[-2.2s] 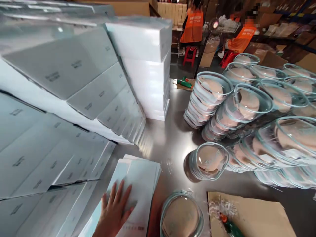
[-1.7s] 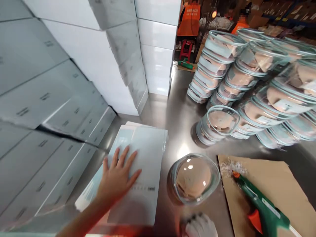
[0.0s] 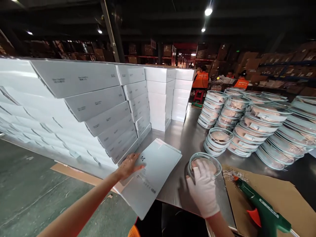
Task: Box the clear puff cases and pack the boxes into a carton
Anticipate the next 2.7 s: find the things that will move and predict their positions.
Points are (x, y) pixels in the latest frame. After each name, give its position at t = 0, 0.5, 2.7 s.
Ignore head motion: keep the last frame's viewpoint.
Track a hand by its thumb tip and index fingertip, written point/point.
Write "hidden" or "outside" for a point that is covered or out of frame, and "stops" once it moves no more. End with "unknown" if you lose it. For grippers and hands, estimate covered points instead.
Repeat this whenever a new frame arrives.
light blue paper box: (148, 174) (147, 173) (189, 181)
clear oval puff case: (204, 168) (213, 166) (213, 166)
left hand: (142, 163)/(141, 156) (146, 157)/(141, 153) (182, 184)/(182, 171)
right hand: (186, 178)/(187, 165) (153, 203)/(155, 179) (242, 199)/(259, 169)

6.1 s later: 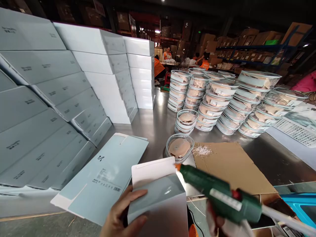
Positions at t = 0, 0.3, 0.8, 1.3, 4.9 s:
light blue paper box: (158, 201) (161, 211) (164, 210) (163, 220) (162, 175)
left hand: (145, 212)/(145, 193) (144, 227)/(148, 202) (152, 225)/(154, 202) (146, 215)/(146, 195) (150, 187)/(154, 166)

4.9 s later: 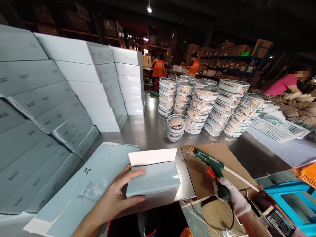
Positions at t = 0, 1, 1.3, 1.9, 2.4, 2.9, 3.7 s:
green hot glue gun: (213, 166) (194, 170) (201, 171) (213, 171) stops
light blue paper box: (153, 179) (160, 173) (157, 175) (156, 180) (154, 184) (160, 178) (154, 133)
light blue paper box: (86, 188) (86, 188) (86, 188) (86, 188) (86, 188) (86, 188) (99, 182)
left hand: (142, 193)/(145, 172) (153, 179)/(153, 162) (147, 181)/(149, 164) (140, 200)/(146, 178) (142, 195)/(151, 191) (125, 173)/(126, 159) (79, 168)/(65, 170)
right hand: (215, 176)/(217, 186) (184, 178)/(185, 178) unknown

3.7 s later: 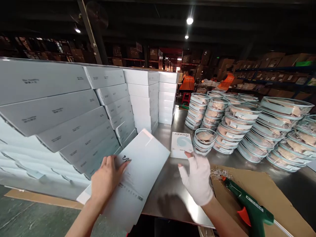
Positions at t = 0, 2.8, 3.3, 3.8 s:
green hot glue gun: (251, 207) hidden hidden (253, 216)
light blue paper box: (134, 178) (177, 212) (179, 220) (178, 227)
left hand: (125, 161)/(116, 160) (170, 231)/(176, 207) (164, 230)/(166, 205) outside/(164, 212)

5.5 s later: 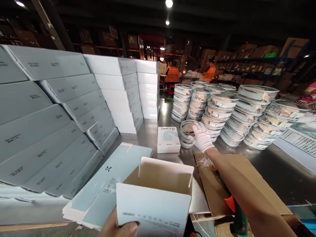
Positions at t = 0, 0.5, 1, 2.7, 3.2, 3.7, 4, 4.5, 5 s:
green hot glue gun: (237, 212) (237, 212) (237, 212) (190, 198) (216, 188) (233, 182) (229, 183) stops
light blue paper box: hidden (160, 199) (163, 200) (166, 176) (171, 185) (170, 192) (170, 195) (167, 197) (176, 191)
clear oval puff case: (190, 129) (180, 153) (164, 191) hidden hidden hidden hidden hidden hidden

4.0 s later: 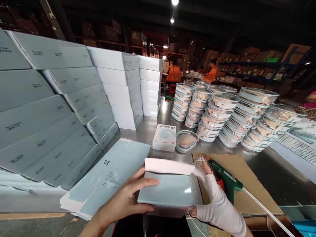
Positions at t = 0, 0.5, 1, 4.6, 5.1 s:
green hot glue gun: (227, 180) (227, 180) (227, 180) hidden (206, 210)
light blue paper box: (168, 189) (165, 191) (174, 186) (166, 128) (166, 128)
light blue paper box: (108, 176) (108, 176) (108, 176) (161, 204) (158, 208)
left hand: (154, 205)/(159, 185) (154, 206)/(162, 200) (141, 177)/(142, 161) (151, 222)/(158, 197) (145, 220)/(148, 197)
right hand: (189, 206)/(206, 160) (180, 204)/(170, 195) (184, 212)/(190, 178) unknown

